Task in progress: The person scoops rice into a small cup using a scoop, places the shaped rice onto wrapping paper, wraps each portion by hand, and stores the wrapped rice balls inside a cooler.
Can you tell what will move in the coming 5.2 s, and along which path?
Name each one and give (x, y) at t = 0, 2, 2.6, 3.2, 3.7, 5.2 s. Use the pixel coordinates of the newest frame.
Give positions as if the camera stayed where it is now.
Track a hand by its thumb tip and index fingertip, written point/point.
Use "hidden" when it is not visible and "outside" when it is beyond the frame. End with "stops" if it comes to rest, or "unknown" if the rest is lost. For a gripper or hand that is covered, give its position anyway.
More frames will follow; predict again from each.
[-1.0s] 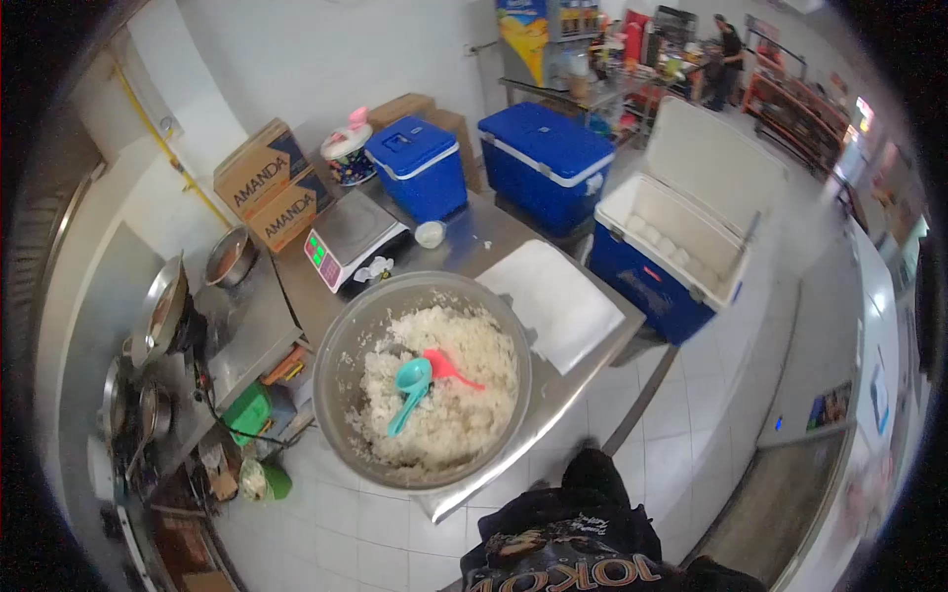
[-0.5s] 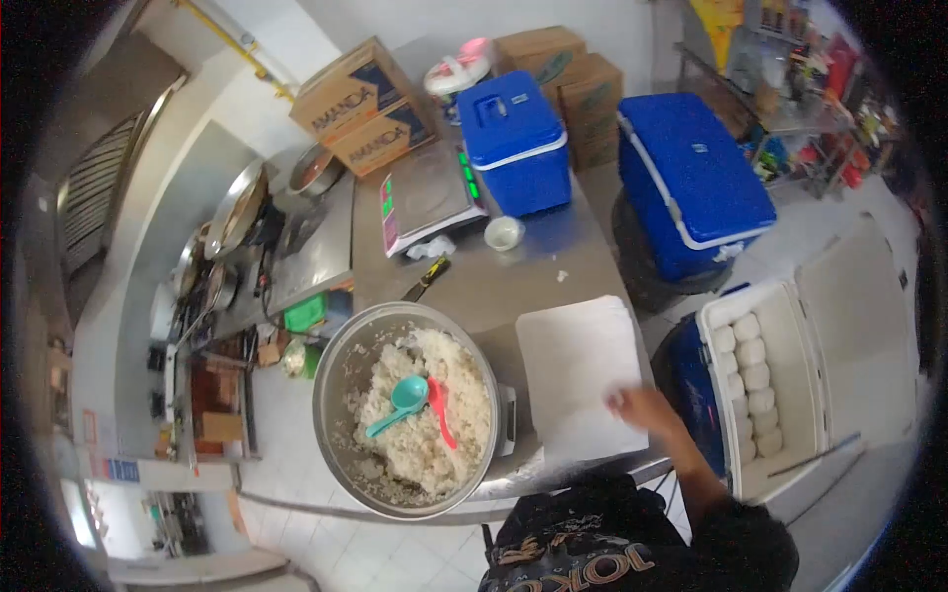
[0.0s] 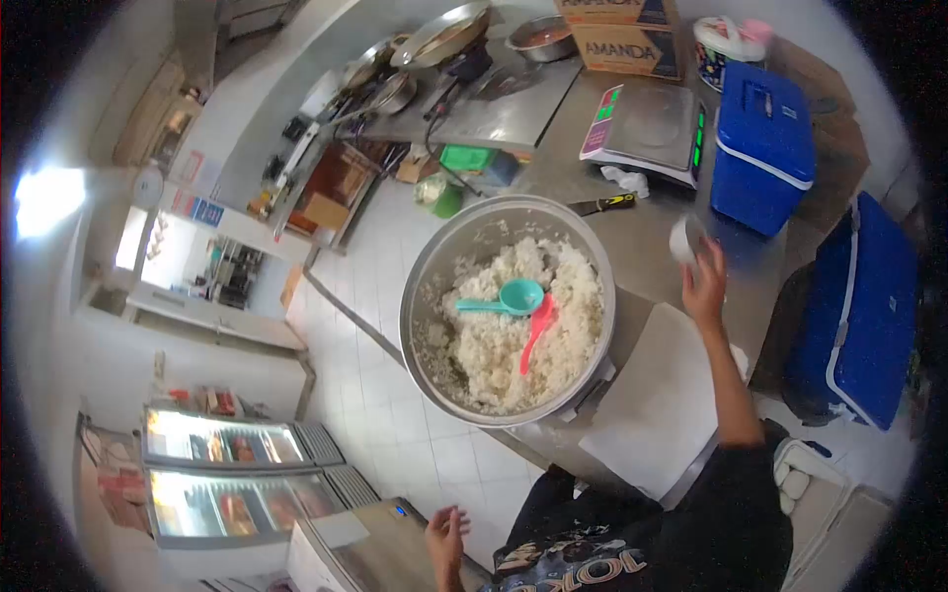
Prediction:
small white cup: (687, 240) hidden hidden (412, 347) (475, 324) (423, 336)
pink rice scoop: (538, 329) hidden hidden (484, 348) (438, 286) (454, 291)

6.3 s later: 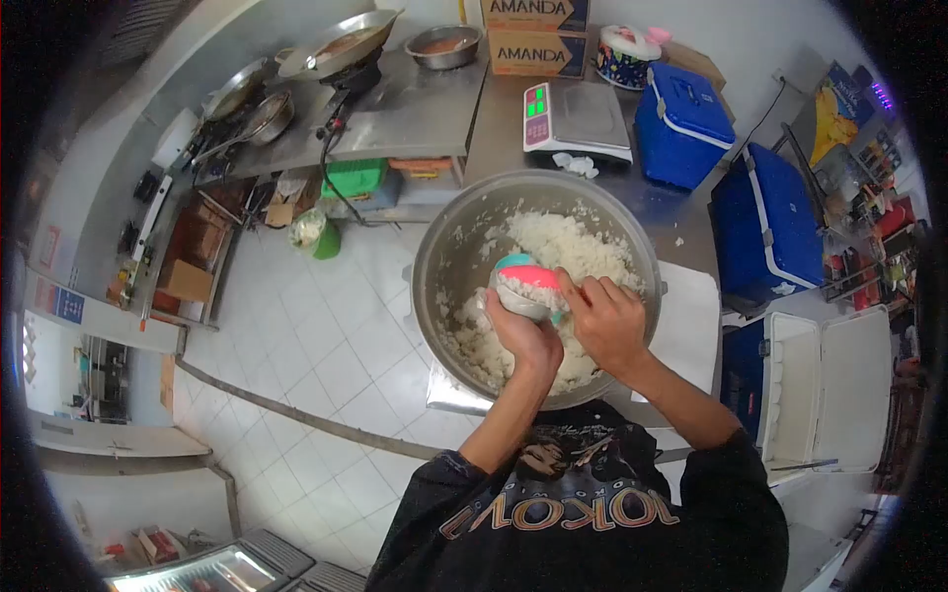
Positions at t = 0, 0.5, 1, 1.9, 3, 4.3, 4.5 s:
small white cup: (521, 296) (513, 291) (498, 271) (503, 290) (596, 346) (446, 381) (422, 381)
pink rice scoop: (536, 277) (527, 280) (541, 261) (578, 286) (681, 340) (570, 358) (565, 341)
left hand: (486, 291)/(507, 269) (488, 287)/(496, 267) (464, 273)/(481, 245) (483, 284)/(508, 266) (584, 356)/(570, 331) (429, 376)/(436, 370) (404, 379)/(409, 365)
right hand: (577, 301)/(561, 271) (578, 307)/(558, 291) (570, 281)/(563, 274) (652, 329)/(646, 309) (741, 347)/(735, 343) (548, 355)/(555, 359) (558, 336)/(557, 339)

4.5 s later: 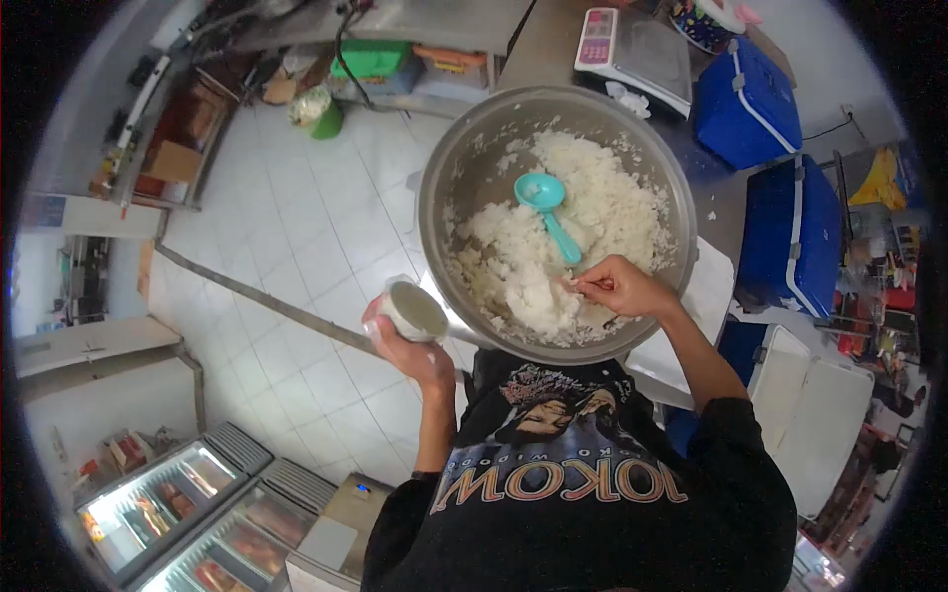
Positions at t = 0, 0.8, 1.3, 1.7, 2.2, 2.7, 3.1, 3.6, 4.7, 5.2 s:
small white cup: (415, 311) (526, 234) (498, 219) (525, 219) (532, 235) (501, 223) (605, 266) (738, 249) (703, 212) (703, 212)
pink rice scoop: (575, 284) (535, 194) (538, 214) (534, 196) (554, 180) (564, 216) (550, 227) stops
left hand: (394, 307)/(402, 288) (487, 224)/(512, 196) (471, 211)/(489, 183) (488, 214)/(503, 188) (506, 217)/(530, 200) (469, 213)/(497, 190) (557, 236)/(592, 224) (557, 195)/(557, 175) (664, 374)/(672, 356) (673, 362)/(675, 353)
right hand: (580, 288)/(576, 290) (617, 254)/(601, 219) (605, 252)/(592, 245) (607, 237)/(593, 224) (628, 231)/(605, 219) (604, 230)/(600, 204) (615, 328)/(649, 203) (724, 265)/(759, 227) (696, 368)/(698, 363) (704, 373)/(705, 368)

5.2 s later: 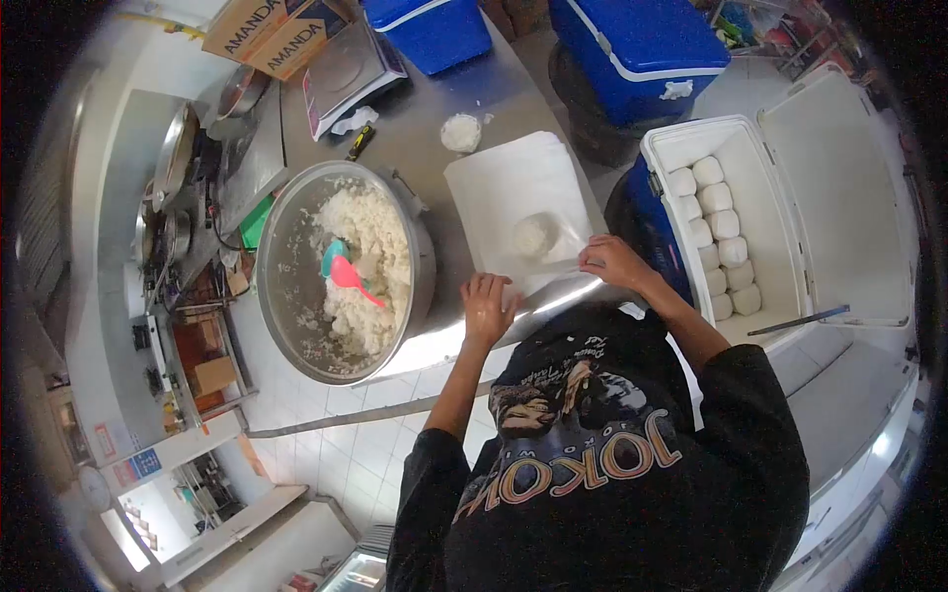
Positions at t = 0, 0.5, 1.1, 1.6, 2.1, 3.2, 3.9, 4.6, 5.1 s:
white wrapping paper sheet: (521, 215) (525, 205) (522, 210) (526, 219) (545, 261) (541, 240) (548, 268) (548, 277) (537, 272)
left hand: (516, 293)/(510, 283) (528, 282)/(528, 276) (526, 270)/(515, 260) (501, 293)/(500, 289) (500, 275)/(500, 286) (520, 281)/(518, 276) (516, 298)/(522, 288) (530, 303)/(531, 293) (523, 290)/(518, 278)
right hand: (583, 269)/(586, 261) (578, 272)/(581, 261) (574, 264)/(574, 249) (592, 254)/(597, 255) (576, 237)/(575, 219) (559, 245)/(558, 241) (580, 255)/(578, 250) (578, 284)/(576, 272) (576, 275)/(572, 274)

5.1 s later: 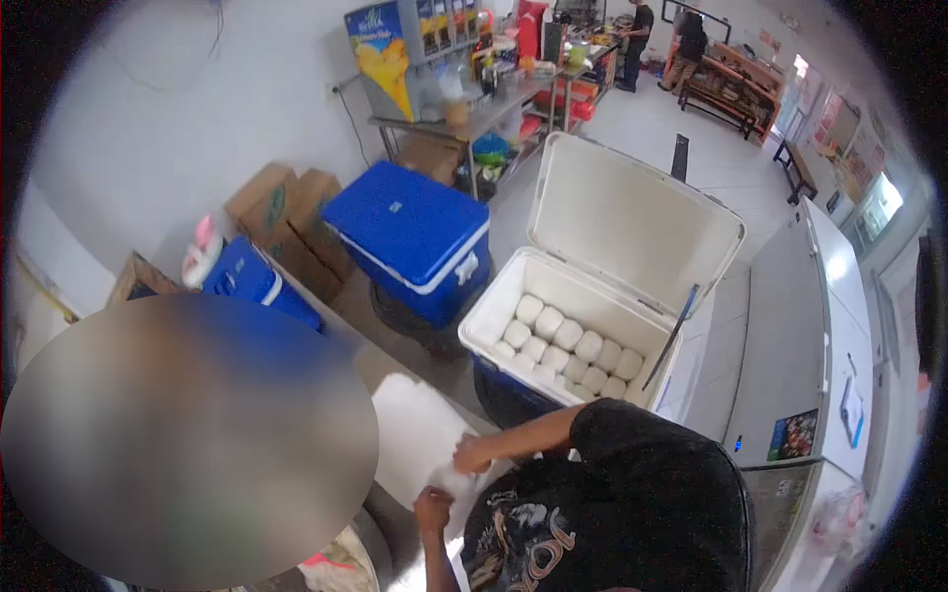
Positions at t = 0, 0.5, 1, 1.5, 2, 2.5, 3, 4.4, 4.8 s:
white wrapping paper sheet: (452, 481) (448, 479) (418, 489) (390, 520) (378, 491) (405, 453) (470, 403) hidden hidden
left hand: (450, 500)/(441, 494) (443, 495)/(434, 490) (396, 506)/(396, 504) (348, 534)/(334, 537) (328, 485)/(346, 458) (367, 453)/(374, 441) (436, 390)/(433, 382) (442, 436)/(405, 424) (403, 426)/(372, 424)
right hand: (480, 464)/(477, 465) (461, 463)/(461, 459) (445, 472)/(439, 461) (396, 489)/(405, 479) (390, 477)/(387, 463) (419, 482)/(404, 441) (474, 422)/(468, 400) (501, 314)/(505, 310) (353, 413)/(339, 384)

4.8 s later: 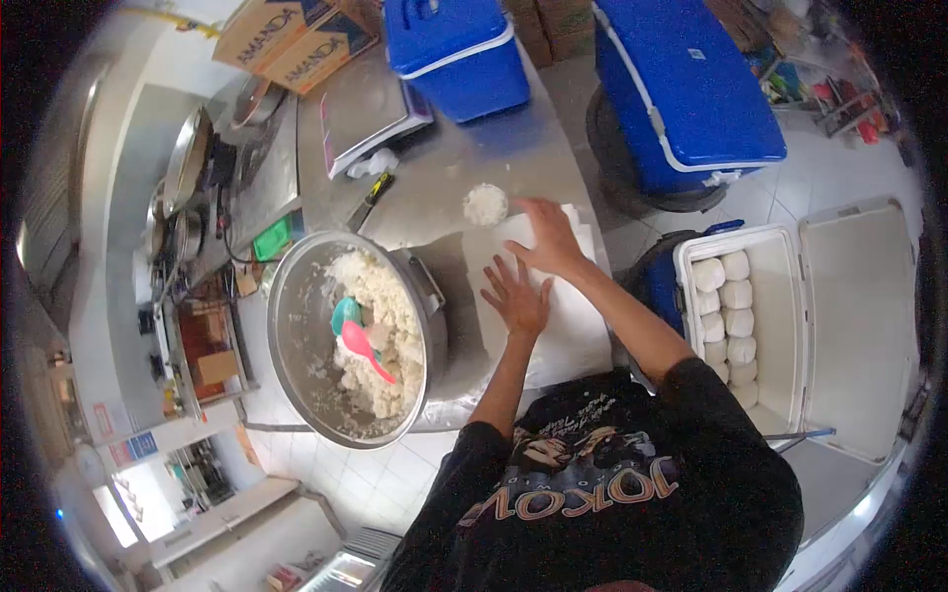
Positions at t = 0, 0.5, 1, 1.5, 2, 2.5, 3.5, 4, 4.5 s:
small white cup: (484, 206) (516, 207) (647, 324) (644, 345) (646, 351) (649, 350) (540, 304) (453, 441) (370, 477)
left hand: (550, 280)/(519, 254) (552, 320)/(525, 284) (541, 313)/(534, 292) (543, 313)/(537, 307) (509, 306)/(507, 300) (576, 364)/(573, 334) (557, 311)/(532, 290) (414, 454)/(433, 423) (346, 493)/(351, 471)
right hand: (513, 242)/(519, 201) (514, 235)/(506, 180) (639, 347)/(659, 294) (638, 372)/(660, 320) (639, 378)/(661, 326) (642, 378)/(665, 326) (612, 372)/(624, 325) (568, 355)/(569, 335) (361, 366)/(362, 357)

